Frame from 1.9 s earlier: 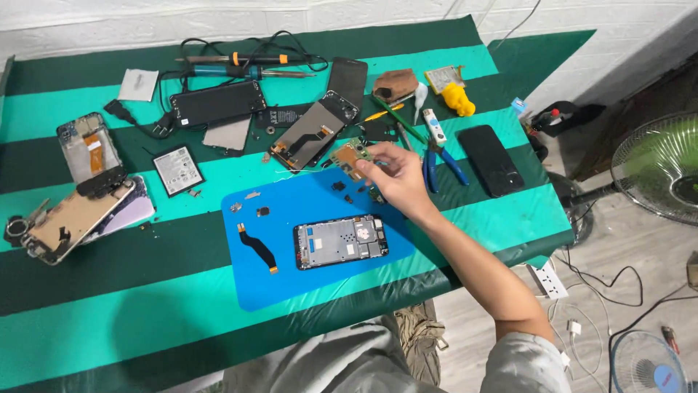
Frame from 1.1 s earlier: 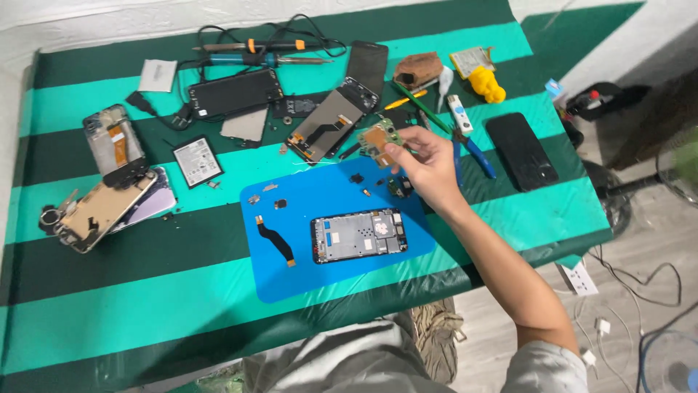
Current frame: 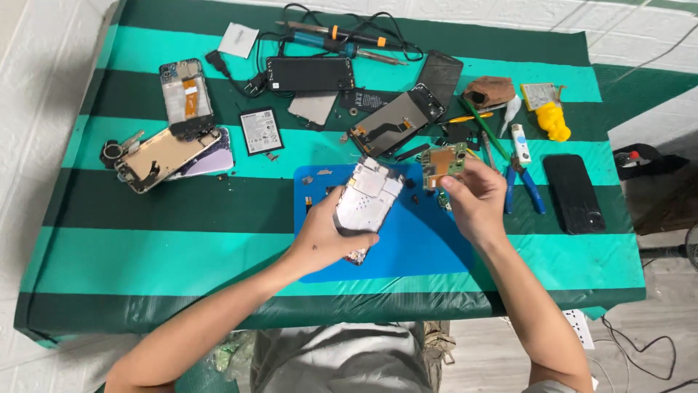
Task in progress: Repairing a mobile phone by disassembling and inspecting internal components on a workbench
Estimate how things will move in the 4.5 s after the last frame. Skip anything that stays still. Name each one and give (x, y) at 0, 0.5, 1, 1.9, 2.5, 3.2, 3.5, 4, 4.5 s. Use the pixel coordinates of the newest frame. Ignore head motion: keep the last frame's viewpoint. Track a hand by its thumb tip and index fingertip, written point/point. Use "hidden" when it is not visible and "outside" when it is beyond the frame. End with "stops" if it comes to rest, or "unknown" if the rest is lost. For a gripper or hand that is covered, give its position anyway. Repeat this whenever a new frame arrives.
green phone motherboard with copper shield: (444, 165) (411, 183) (399, 188) (401, 192) (398, 196) (396, 197) stops
black phone frame with silver inner plate: (364, 207) (368, 209) (381, 213) stops
left hand: (375, 243)/(364, 195) (367, 217)/(359, 182) (369, 217)/(375, 184) (371, 223)/(383, 191) (371, 221)/(387, 198) (370, 219)/(387, 199) (373, 214)/(387, 199) (368, 210)/(383, 201) (367, 209)/(383, 203)
right hand: (433, 178)/(445, 162) (426, 193)/(436, 177) (420, 198)/(420, 183) (424, 196)/(426, 182) (419, 197)/(424, 183) (418, 196)/(424, 184) (418, 194)/(423, 181) (415, 191)/(423, 176) (415, 194)/(420, 172)

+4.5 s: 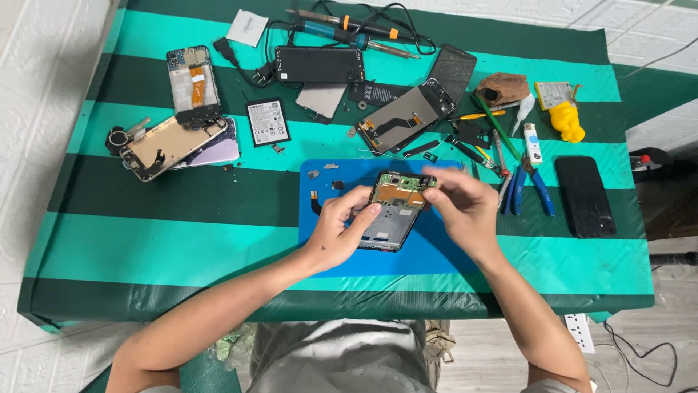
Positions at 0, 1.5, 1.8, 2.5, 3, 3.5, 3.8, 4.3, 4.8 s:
green phone motherboard with copper shield: (401, 190) (399, 206) (404, 207) (402, 198) (354, 192) (275, 166) (278, 169) (288, 164) (389, 221)
black phone frame with silver inner plate: (394, 212) (395, 219) (403, 219) (379, 216) (324, 210) (243, 181) (241, 185) (249, 177) (360, 221)
left hand: (376, 204)/(392, 199) (374, 209)/(387, 207) (382, 208)/(396, 204) (386, 183)/(392, 179) (357, 236)/(351, 170) (284, 201)/(269, 146) (286, 204)/(272, 147) (288, 201)/(287, 135) (386, 251)/(393, 190)
right hand: (425, 190)/(430, 168) (416, 213)/(420, 211) (424, 210)/(425, 213) (448, 182)/(450, 181) (410, 204)/(412, 197) (329, 234)/(332, 224) (328, 225)/(327, 218) (328, 222)/(322, 209) (456, 195)/(458, 195)

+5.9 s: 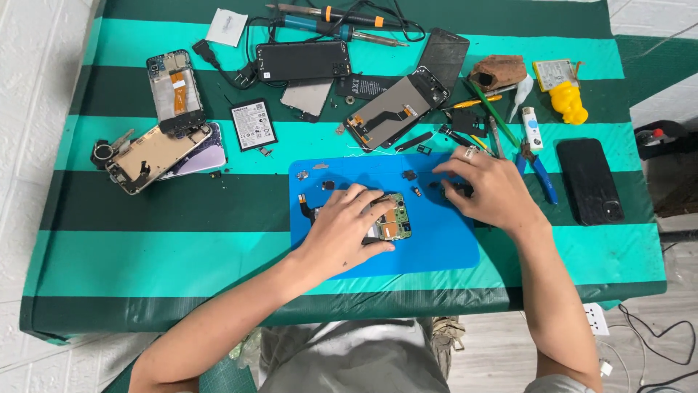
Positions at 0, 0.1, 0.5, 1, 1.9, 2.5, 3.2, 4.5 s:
tiny black camera module: (433, 184) (433, 184) (433, 184) (414, 203) (398, 214) (400, 214) (398, 215) (400, 223)
left hand: (392, 243)/(392, 205) (392, 244)/(392, 204) (390, 244)/(391, 199) (395, 240)/(393, 194) (392, 219)/(395, 215) (388, 216)/(393, 218) (388, 216)/(391, 218) (387, 241)/(386, 226)
right hand: (444, 180)/(440, 176) (441, 182)/(437, 178) (438, 186)/(437, 182) (420, 208)/(416, 204) (401, 220)/(401, 209) (402, 218)/(402, 213) (402, 222)/(399, 210) (407, 222)/(405, 222)

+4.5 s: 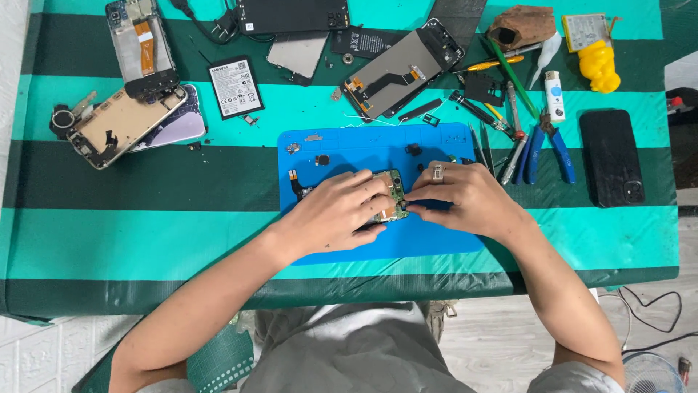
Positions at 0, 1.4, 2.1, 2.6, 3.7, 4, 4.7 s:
left hand: (387, 224)/(387, 207) (381, 223)/(390, 208) (388, 223)/(386, 209) (387, 224)/(388, 211) (390, 225)/(402, 207) stops
right hand: (410, 202)/(408, 203) (409, 201)/(409, 205) (417, 206)/(412, 213) (421, 206)/(406, 210) (470, 153)/(459, 154) (437, 167)/(436, 160) (431, 168)/(424, 168)

